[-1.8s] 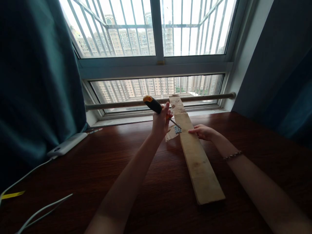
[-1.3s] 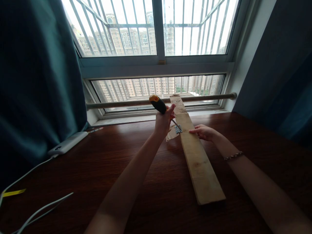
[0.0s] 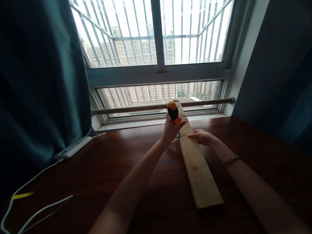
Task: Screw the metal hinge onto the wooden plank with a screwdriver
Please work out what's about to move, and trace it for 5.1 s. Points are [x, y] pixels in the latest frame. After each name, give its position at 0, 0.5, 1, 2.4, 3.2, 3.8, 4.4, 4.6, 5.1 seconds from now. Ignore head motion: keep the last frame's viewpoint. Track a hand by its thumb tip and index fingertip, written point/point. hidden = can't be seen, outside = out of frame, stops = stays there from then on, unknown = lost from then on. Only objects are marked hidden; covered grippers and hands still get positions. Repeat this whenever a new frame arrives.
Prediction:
black and orange screwdriver: [175, 117] [174, 113] [172, 111] [162, 116] [159, 111] [152, 115] [173, 141] [169, 140] [212, 134]
long wooden plank: [192, 154] [191, 153] [192, 154] [191, 154] [191, 153] [191, 154] [184, 158] stops
left hand: [184, 120]/[179, 119] [181, 119]/[178, 116] [178, 115]/[176, 109] [168, 112]/[166, 114] [163, 110]/[161, 110] [158, 110]/[155, 112] [181, 135]/[182, 136] [171, 133]/[177, 139] [159, 138]/[158, 140]
right hand: [188, 137]/[186, 136] [189, 137]/[186, 136] [188, 137]/[186, 136] [188, 136]/[186, 136] [188, 137]/[186, 136] [188, 137]/[186, 136] [175, 139]/[170, 129] [173, 142]/[171, 136] [210, 138]/[212, 137]

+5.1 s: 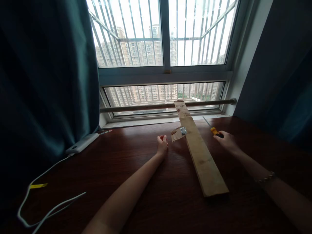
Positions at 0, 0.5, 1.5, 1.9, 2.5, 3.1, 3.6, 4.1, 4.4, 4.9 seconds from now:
black and orange screwdriver: [215, 133] [221, 144] [222, 147] stops
left hand: [165, 135]/[165, 137] [169, 136]/[169, 138] [169, 136]/[169, 136] [167, 137]/[167, 135] [170, 140]/[169, 133] [171, 138]/[172, 134] [172, 136]/[173, 134] stops
right hand: [214, 136]/[216, 135] [220, 146]/[223, 146] [217, 145]/[224, 141] [189, 148]/[185, 142] [177, 147]/[171, 139] [178, 147]/[172, 137] [188, 136]/[184, 125] [187, 135]/[181, 128] [190, 135]/[184, 127] [188, 134]/[184, 134]

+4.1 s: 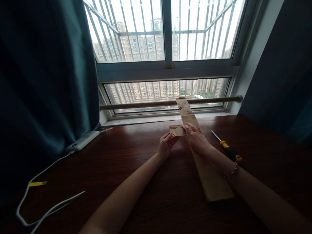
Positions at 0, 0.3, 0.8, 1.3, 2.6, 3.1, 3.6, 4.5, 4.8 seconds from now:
small wooden piece with metal hinge: [177, 131] [177, 130] [177, 130] [177, 130] [181, 122] [192, 124] stops
left hand: [173, 134]/[175, 132] [172, 133]/[175, 132] [172, 133]/[175, 131] [173, 133]/[175, 131] [174, 132]/[182, 131] [193, 158]/[193, 140] [192, 155]/[191, 137] [191, 152]/[188, 137] [190, 146]/[190, 143]
right hand: [189, 134]/[183, 126] [193, 133]/[186, 125] [191, 133]/[186, 133] [188, 135]/[183, 133] [181, 141]/[182, 127] [197, 140]/[199, 129] [200, 140]/[200, 131] [205, 139]/[203, 131] [206, 139]/[202, 140]

